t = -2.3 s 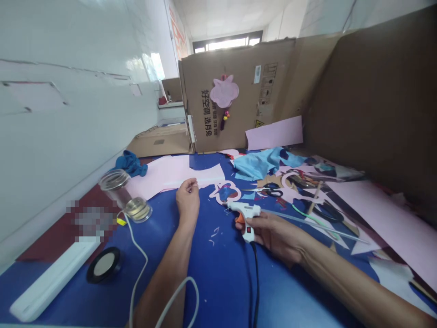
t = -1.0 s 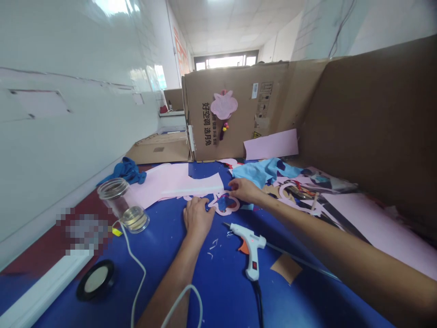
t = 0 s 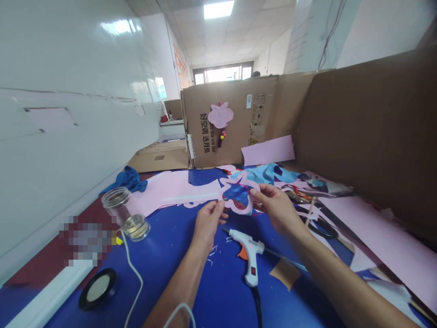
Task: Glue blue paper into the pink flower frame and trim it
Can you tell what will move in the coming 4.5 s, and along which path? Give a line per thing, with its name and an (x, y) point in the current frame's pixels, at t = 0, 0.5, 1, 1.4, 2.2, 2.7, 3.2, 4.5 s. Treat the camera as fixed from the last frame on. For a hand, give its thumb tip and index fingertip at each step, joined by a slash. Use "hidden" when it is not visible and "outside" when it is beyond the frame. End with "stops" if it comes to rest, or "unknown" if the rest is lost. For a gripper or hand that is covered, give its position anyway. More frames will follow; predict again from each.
pink flower frame: (238, 195) (236, 198) (233, 201) (237, 205) (237, 199) (232, 199) (225, 198) (226, 199)
left hand: (224, 201)/(226, 205) (225, 200)/(225, 208) (228, 205)/(227, 207) (235, 209)/(233, 212) (230, 203)/(227, 212) (229, 203)/(228, 209) (218, 203)/(224, 206) (221, 204)/(226, 207)
right hand: (248, 189)/(251, 191) (242, 200)/(244, 204) (240, 203)/(243, 207) (243, 199)/(242, 202) (241, 202)/(244, 204) (240, 201)/(240, 205) (233, 211)/(236, 209) (232, 213)/(235, 195)

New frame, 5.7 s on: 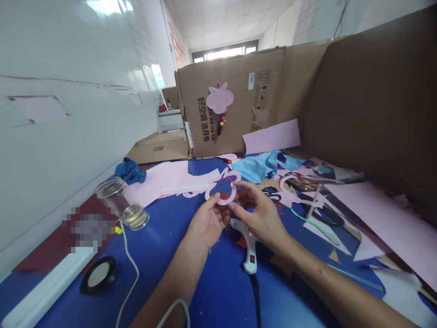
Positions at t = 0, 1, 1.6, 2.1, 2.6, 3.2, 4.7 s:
left hand: (219, 194)/(225, 196) (224, 190)/(229, 194) (226, 190)/(228, 194) (225, 191)/(229, 194) (226, 190)/(230, 195) (224, 193)/(231, 196) (228, 192)/(231, 195)
right hand: (231, 203)/(232, 185) (234, 198)/(236, 187) (235, 197)/(241, 178) (236, 197)/(238, 180) stops

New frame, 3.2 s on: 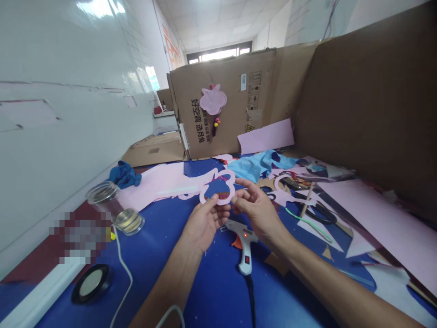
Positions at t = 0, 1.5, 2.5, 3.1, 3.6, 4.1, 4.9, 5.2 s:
pink flower frame: (218, 189) (216, 187) (224, 186) (225, 187) stops
left hand: (218, 195)/(225, 197) (221, 194)/(225, 197) (211, 192)/(203, 193) (224, 201)/(229, 202) (222, 201)/(227, 205) (223, 201)/(227, 203) (221, 203)/(228, 202) (220, 202)/(227, 205)

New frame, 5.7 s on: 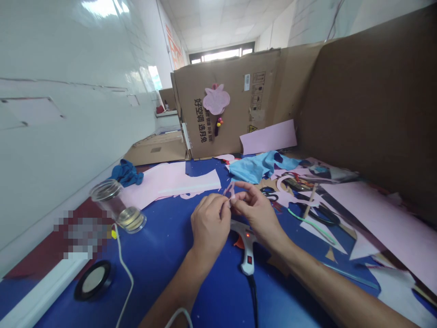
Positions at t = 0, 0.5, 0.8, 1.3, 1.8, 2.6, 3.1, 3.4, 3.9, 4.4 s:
pink flower frame: (229, 190) (227, 189) (227, 191) (229, 185) (221, 187) (218, 188) stops
left hand: (224, 203)/(231, 205) (224, 202)/(230, 205) (223, 201)/(230, 206) (220, 194)/(218, 199) (222, 194)/(220, 192) (225, 195)/(221, 193) (226, 196)/(225, 193) (228, 195)/(227, 195) (224, 199)/(226, 199) (222, 199)/(225, 195)
right hand: (230, 199)/(235, 185) (228, 202)/(231, 187) (228, 201)/(231, 186) (237, 191)/(242, 178) (235, 193)/(239, 181) (230, 199)/(233, 185) stops

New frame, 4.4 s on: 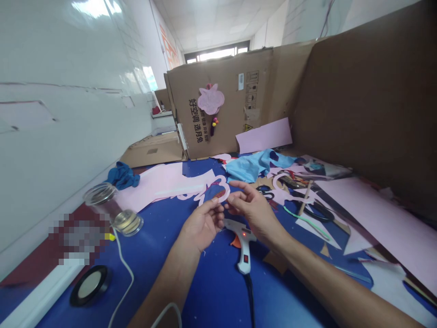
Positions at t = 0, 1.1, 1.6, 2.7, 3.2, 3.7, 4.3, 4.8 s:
pink flower frame: (215, 191) (210, 201) (214, 195) stops
long pink paper sheet: (373, 218) (373, 218) (373, 218) (366, 134) (304, 157) stops
small dark tassel with cord: hidden hidden hidden hidden hidden hidden (400, 188) (291, 181)
left hand: (218, 200)/(221, 195) (198, 195)/(190, 193) (203, 194)/(201, 193) (206, 196)/(206, 197) (207, 196)/(207, 197) (209, 196)/(208, 197) (210, 196)/(209, 196) (222, 199)/(220, 198)
right hand: (227, 197)/(229, 185) (224, 207)/(217, 199) (273, 214)/(260, 205) (392, 152)/(371, 135) (373, 170)/(369, 170) unknown

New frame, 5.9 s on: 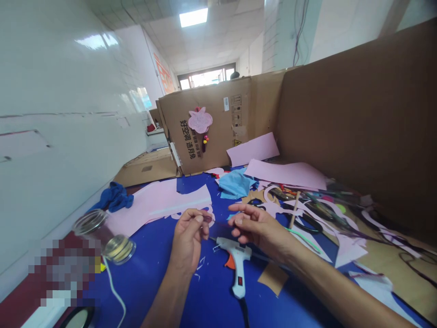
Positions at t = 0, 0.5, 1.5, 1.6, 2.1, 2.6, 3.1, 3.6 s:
small dark tassel with cord: (229, 221) (223, 234) (225, 234) (225, 234) (228, 231) (219, 239) (214, 233) (215, 235)
left hand: (204, 217)/(202, 218) (222, 230)/(218, 231) (226, 225)/(222, 228) (223, 223)/(220, 226) (229, 230)/(226, 222) (212, 218)/(210, 220) (207, 216)/(203, 217) (207, 216)/(204, 218)
right hand: (233, 220)/(230, 209) (217, 250)/(218, 231) (222, 231)/(225, 238) (222, 231)/(224, 238) (225, 225)/(227, 235) (221, 231)/(222, 236) (279, 191)/(273, 181) (298, 181)/(300, 180)

